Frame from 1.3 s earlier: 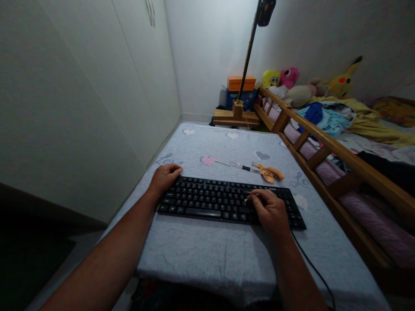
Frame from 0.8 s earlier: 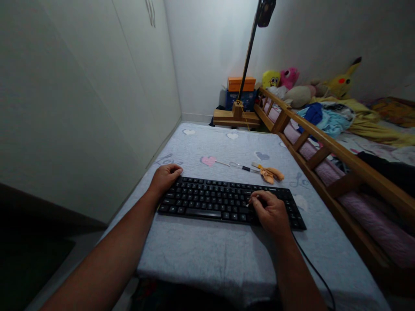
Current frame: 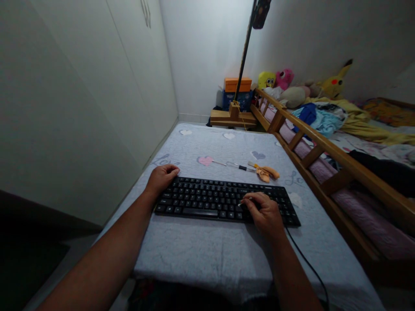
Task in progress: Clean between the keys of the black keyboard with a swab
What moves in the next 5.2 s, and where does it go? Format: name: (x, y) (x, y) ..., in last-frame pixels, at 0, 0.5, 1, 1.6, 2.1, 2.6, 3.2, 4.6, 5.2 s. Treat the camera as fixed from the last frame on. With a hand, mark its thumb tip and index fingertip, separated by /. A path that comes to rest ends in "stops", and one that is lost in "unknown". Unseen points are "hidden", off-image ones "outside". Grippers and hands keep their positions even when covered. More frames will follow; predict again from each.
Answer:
small cotton swab: (241, 203) (240, 198) (245, 198) (246, 204) (250, 204) stops
right hand: (246, 200)/(243, 202) (246, 198)/(242, 198) (251, 197)/(247, 199) (252, 200)/(249, 202) (255, 200)/(251, 202) (255, 200)/(252, 201) (258, 202)/(254, 203) stops

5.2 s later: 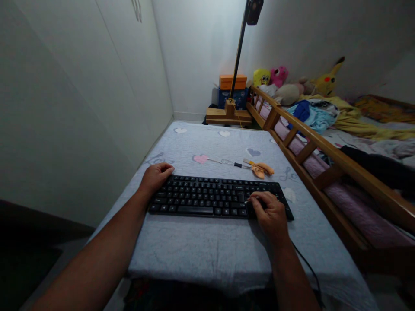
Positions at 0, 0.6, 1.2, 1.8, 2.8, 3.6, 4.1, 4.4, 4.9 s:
small cotton swab: (248, 201) (249, 206) (244, 205) (246, 206) (231, 201) (231, 204) (230, 199) stops
right hand: (252, 198)/(250, 199) (253, 200)/(250, 203) (248, 201)/(245, 204) (251, 202)/(247, 203) (234, 197)/(229, 200) (235, 199)/(231, 202) (235, 195)/(231, 197) stops

